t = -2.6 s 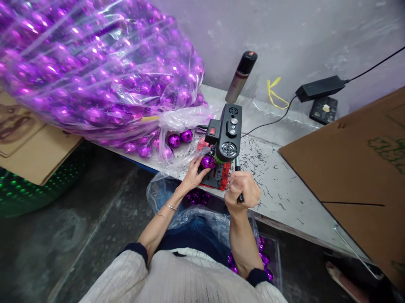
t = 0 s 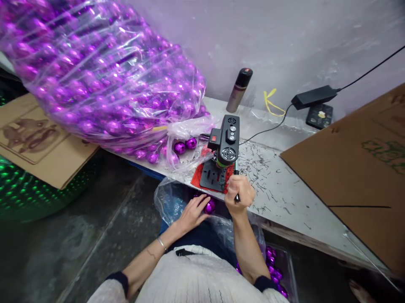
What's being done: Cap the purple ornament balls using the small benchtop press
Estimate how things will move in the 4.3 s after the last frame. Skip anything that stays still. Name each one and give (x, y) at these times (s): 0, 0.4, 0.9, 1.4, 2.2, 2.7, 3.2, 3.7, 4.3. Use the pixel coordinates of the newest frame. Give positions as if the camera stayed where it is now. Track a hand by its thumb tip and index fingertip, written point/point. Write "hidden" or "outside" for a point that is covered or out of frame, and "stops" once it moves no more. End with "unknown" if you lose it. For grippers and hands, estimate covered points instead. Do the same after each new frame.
purple ornament ball: (191, 143) (192, 142) (193, 148) (210, 170) (215, 171) (215, 171) (215, 172) (215, 171) (211, 202)
left hand: (211, 214)/(211, 196) (194, 147)/(191, 142) (195, 149)/(192, 140) (214, 176)/(207, 163) (219, 179)/(213, 163) (221, 180)/(213, 164) (221, 181)/(214, 165) (220, 179)/(214, 165) (214, 211)/(210, 191)
right hand: (232, 182)/(226, 189) (231, 182)/(226, 190) (231, 182)/(226, 191) (236, 177)/(230, 186) (232, 181)/(227, 187) (228, 188)/(224, 192) (229, 190)/(223, 192) (227, 189)/(222, 193) (235, 179)/(227, 187)

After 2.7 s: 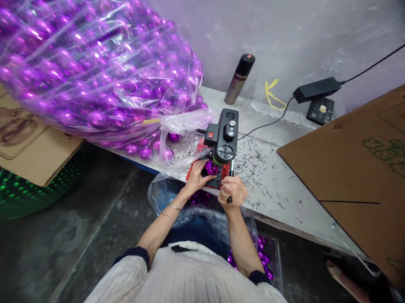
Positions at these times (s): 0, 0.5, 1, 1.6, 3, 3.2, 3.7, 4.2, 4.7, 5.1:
black press lever handle: (230, 187) (229, 186) (227, 186) (236, 186) (239, 183) (238, 184) (231, 186) (229, 186) (224, 186) (240, 181)
purple ornament ball: (211, 167) (212, 168) (211, 167) (206, 200) hidden hidden hidden hidden hidden hidden
purple ornament ball: (174, 137) (174, 137) (174, 137) (174, 137) (208, 171) (211, 170) (211, 169) (211, 168) (211, 169) (204, 188)
left hand: (217, 177)/(210, 160) (217, 177)/(210, 161) (216, 176)/(210, 161) (209, 207)/(206, 188) (212, 175)/(206, 160) (214, 174)/(210, 159) (216, 175)/(209, 160) (216, 175)/(209, 160) (216, 173)/(209, 159) (212, 189)/(207, 171)
right hand: (225, 187)/(220, 191) (225, 189)/(219, 191) (224, 189)/(218, 191) (232, 178)/(224, 187) (233, 175)/(227, 184) (232, 176)/(227, 185) (226, 184)/(221, 190) (226, 189)/(219, 190) (223, 188)/(217, 190) (236, 173)/(227, 181)

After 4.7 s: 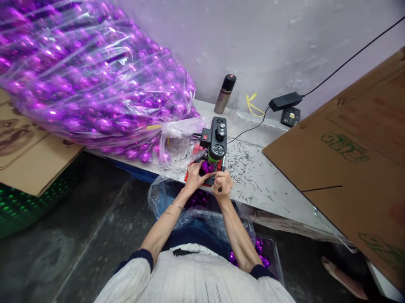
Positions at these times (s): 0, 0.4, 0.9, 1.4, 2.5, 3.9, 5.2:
black press lever handle: (221, 180) (233, 172) (228, 177) (227, 178) (226, 178) (234, 172) (233, 174)
purple ornament ball: (208, 167) (204, 181) hidden hidden hidden hidden hidden
purple ornament ball: (165, 157) (165, 157) (165, 157) hidden (184, 156) (206, 167) (203, 164)
left hand: (212, 174)/(205, 162) (209, 189)/(204, 172) (180, 162)/(185, 156) (173, 157)/(169, 155) (187, 160)/(185, 150) (209, 173)/(204, 161) (203, 166)/(201, 160)
right hand: (220, 181)/(215, 185) (229, 165)/(223, 174) (226, 173)/(219, 180) (223, 174)/(219, 181) (222, 175)/(218, 183) (230, 165)/(225, 174) (228, 169)/(223, 177)

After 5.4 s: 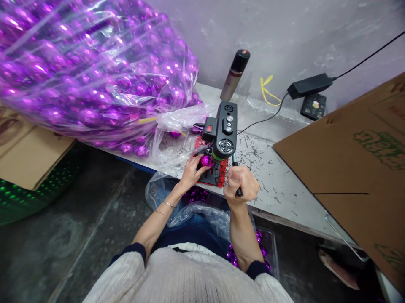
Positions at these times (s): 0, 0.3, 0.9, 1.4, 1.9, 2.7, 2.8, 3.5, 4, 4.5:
black press lever handle: (237, 179) (237, 180) (233, 182) (229, 183) (228, 183) (235, 182) (234, 182) (236, 181) (240, 178) (237, 180)
purple ornament ball: (207, 161) (210, 165) (211, 165) (211, 165) (211, 165) (205, 183) (201, 191) hidden hidden hidden
purple ornament ball: (175, 134) (175, 134) (175, 134) (175, 134) (175, 134) (175, 134) (175, 134) (191, 158) (206, 163) (208, 165)
left hand: (209, 167)/(205, 155) (213, 171)/(209, 157) (213, 172)/(210, 158) (212, 173)/(210, 158) (212, 173)/(210, 158) (204, 183)/(196, 158) (189, 152)/(182, 139) (196, 162)/(190, 150) (212, 169)/(204, 154) (212, 173)/(206, 155)
right hand: (232, 173)/(226, 182) (232, 174)/(225, 182) (229, 180)/(223, 186) (225, 184)/(220, 188) (225, 187)/(219, 188) (232, 175)/(224, 183) (231, 176)/(224, 185) (233, 174)/(225, 184) (236, 170)/(228, 181) (232, 174)/(225, 182)

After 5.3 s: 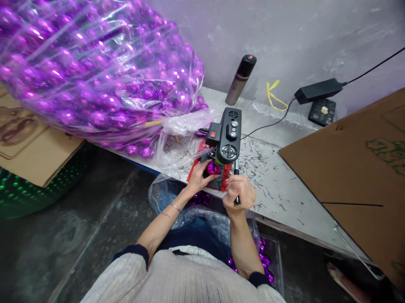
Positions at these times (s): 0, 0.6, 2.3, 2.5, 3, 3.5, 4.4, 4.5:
purple ornament ball: hidden hidden (199, 136) (193, 149) (210, 167) (213, 168) stops
left hand: (217, 175)/(212, 160) (216, 174)/(212, 160) (200, 133)/(201, 133) (193, 148)/(193, 145) (214, 174)/(208, 161) (216, 176)/(212, 160) stops
right hand: (231, 183)/(225, 190) (228, 191)/(220, 191) (232, 182)/(225, 190) (238, 177)/(230, 187) (237, 176)/(230, 186) (234, 181)/(227, 189) (234, 185)/(225, 190) (237, 180)/(227, 187)

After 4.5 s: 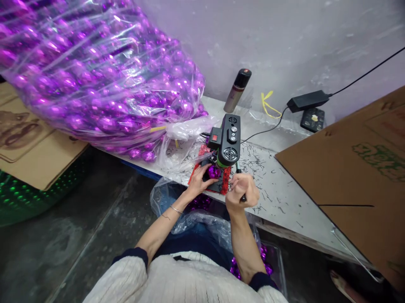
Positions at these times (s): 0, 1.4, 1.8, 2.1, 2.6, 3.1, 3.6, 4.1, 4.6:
black press lever handle: (242, 187) (236, 189) (238, 188) (238, 188) (245, 184) (243, 185) (242, 186) (237, 188) (233, 190)
purple ornament ball: hidden hidden (194, 166) (200, 172) (200, 166) (205, 165) (213, 172) stops
right hand: (238, 181)/(229, 188) (232, 184)/(226, 192) (233, 182)/(227, 190) (234, 182)/(227, 190) (239, 177)/(233, 187) (237, 178)/(231, 186) (236, 179)/(230, 188) (233, 185)/(226, 192) (230, 191)/(222, 194)

